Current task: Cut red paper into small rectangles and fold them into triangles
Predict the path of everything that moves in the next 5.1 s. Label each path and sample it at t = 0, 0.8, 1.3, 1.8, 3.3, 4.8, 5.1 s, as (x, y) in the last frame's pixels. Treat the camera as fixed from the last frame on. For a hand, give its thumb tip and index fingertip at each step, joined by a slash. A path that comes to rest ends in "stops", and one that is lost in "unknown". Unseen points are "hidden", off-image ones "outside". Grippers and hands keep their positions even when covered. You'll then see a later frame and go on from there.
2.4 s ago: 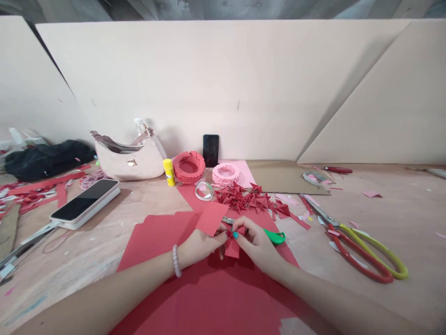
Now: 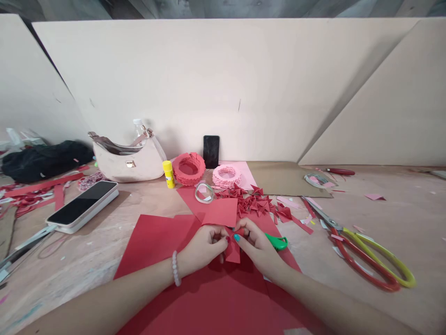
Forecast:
small red paper piece: (233, 248) (233, 238) (232, 236) (234, 240) (229, 234) stops
left hand: (228, 241)/(229, 246) (227, 232)/(223, 241) (229, 231)/(227, 240) (229, 237)/(227, 243) (228, 247)/(227, 249) (227, 244)/(227, 250) (228, 243)/(227, 249)
right hand: (235, 235)/(235, 233) (243, 231)/(233, 219) (238, 241)/(231, 240) (237, 245)/(233, 241) (238, 238)/(236, 237) stops

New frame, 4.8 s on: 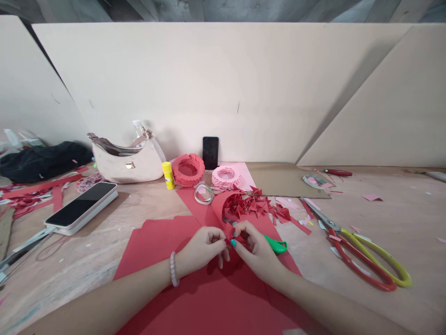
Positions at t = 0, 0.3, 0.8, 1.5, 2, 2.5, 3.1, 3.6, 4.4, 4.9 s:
left hand: (227, 246)/(226, 251) (227, 245)/(226, 250) (226, 247)/(226, 250) (225, 249)/(225, 252) (221, 252)/(222, 254) (223, 252)/(223, 253) (223, 250)/(222, 252) (225, 253)/(223, 254) (224, 255)/(223, 255) (221, 249)/(223, 251)
right hand: (235, 241)/(237, 239) (235, 240)/(236, 238) (235, 241)/(234, 237) (234, 242)/(232, 231) (229, 242)/(230, 230) (232, 247)/(231, 232) (235, 249)/(231, 232) (239, 253)/(231, 235) (242, 255)/(232, 236) (239, 250)/(232, 226)

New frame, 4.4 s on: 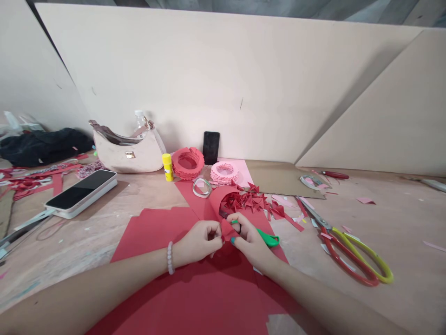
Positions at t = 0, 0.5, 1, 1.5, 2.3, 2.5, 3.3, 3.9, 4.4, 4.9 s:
small red paper piece: (227, 230) (225, 227) (224, 229) (227, 229) (225, 230) (226, 229) (228, 240) (225, 234) (225, 235) (223, 241)
left hand: (218, 242)/(217, 242) (216, 237)/(217, 239) (218, 235)/(218, 238) (220, 236)/(218, 240) (220, 229)/(218, 235) (222, 227)/(220, 237) (228, 232)/(227, 240) (226, 227)/(223, 232) (226, 228)/(224, 234) (227, 234)/(223, 238)
right hand: (235, 243)/(227, 226) (233, 239)/(228, 216) (229, 230)/(224, 228) (228, 226)/(227, 220) (228, 229)/(229, 247) (228, 229)/(233, 245) (230, 227)/(240, 243) (236, 224)/(233, 237) (231, 227)/(234, 239) (229, 235)/(232, 244)

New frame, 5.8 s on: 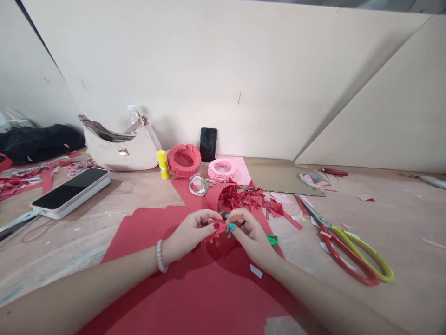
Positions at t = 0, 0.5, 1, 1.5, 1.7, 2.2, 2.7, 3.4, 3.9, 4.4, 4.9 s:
left hand: (223, 224)/(222, 221) (223, 225)/(222, 226) (223, 233)/(227, 230) (225, 234)/(224, 232) (226, 237)/(226, 232) (222, 230)/(222, 228) (220, 225)/(217, 225) (221, 227)/(217, 237) (219, 223)/(215, 231) (219, 222)/(215, 230) (220, 224)/(218, 229)
right hand: (230, 225)/(228, 223) (227, 228)/(225, 231) (226, 229)/(228, 226) (228, 230)/(226, 228) (228, 229)/(226, 230) (222, 236)/(221, 218) (225, 235)/(219, 222) (225, 236)/(219, 225) (230, 230)/(225, 219) (227, 228)/(222, 217) (225, 225)/(225, 225)

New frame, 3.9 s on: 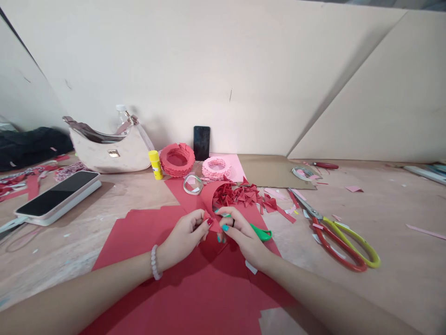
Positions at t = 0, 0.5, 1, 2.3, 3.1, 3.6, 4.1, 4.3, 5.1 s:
left hand: (212, 220)/(208, 229) (211, 220)/(208, 228) (212, 222)/(211, 226) (210, 223)/(209, 230) (213, 223)/(212, 230) (212, 221)/(209, 230) (211, 227)/(211, 232) (212, 228)/(214, 233) (211, 230)/(217, 243)
right hand: (223, 226)/(217, 216) (219, 225)/(215, 215) (218, 222)/(218, 222) (223, 231)/(212, 235) (221, 227)/(216, 237) (221, 227)/(217, 229) (221, 226)/(215, 233) (221, 229)/(215, 238) (225, 234)/(228, 242)

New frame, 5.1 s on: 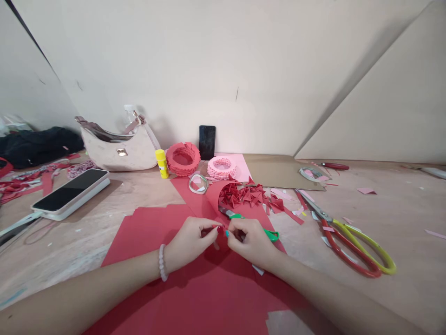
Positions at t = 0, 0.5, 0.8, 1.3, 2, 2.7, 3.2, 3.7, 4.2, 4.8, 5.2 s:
small red paper piece: (221, 232) (221, 232) (221, 232) (221, 232) (222, 228) (222, 226) (224, 226) (238, 199) hidden hidden hidden
wide red paper strip: (213, 197) (213, 197) (213, 197) (213, 197) (213, 197) (213, 197) (213, 197) (213, 197) (216, 203) (222, 206) (222, 211)
left hand: (218, 229)/(224, 243) (222, 237)/(230, 241) (224, 233)/(233, 241) (227, 234)/(238, 223) (218, 227)/(225, 238) (222, 227)/(223, 239) (223, 228)/(226, 241) (218, 220)/(221, 235) (212, 216)/(213, 219) (212, 225)/(225, 211) (215, 214)/(218, 205)
right hand: (232, 234)/(235, 242) (227, 232)/(228, 240) (229, 233)/(228, 242) (227, 229)/(219, 229) (229, 226)/(223, 225) (227, 225)/(223, 230) (227, 223)/(225, 229) (244, 200)/(238, 196) (230, 229)/(215, 216) (234, 220)/(225, 213) (232, 213)/(229, 216)

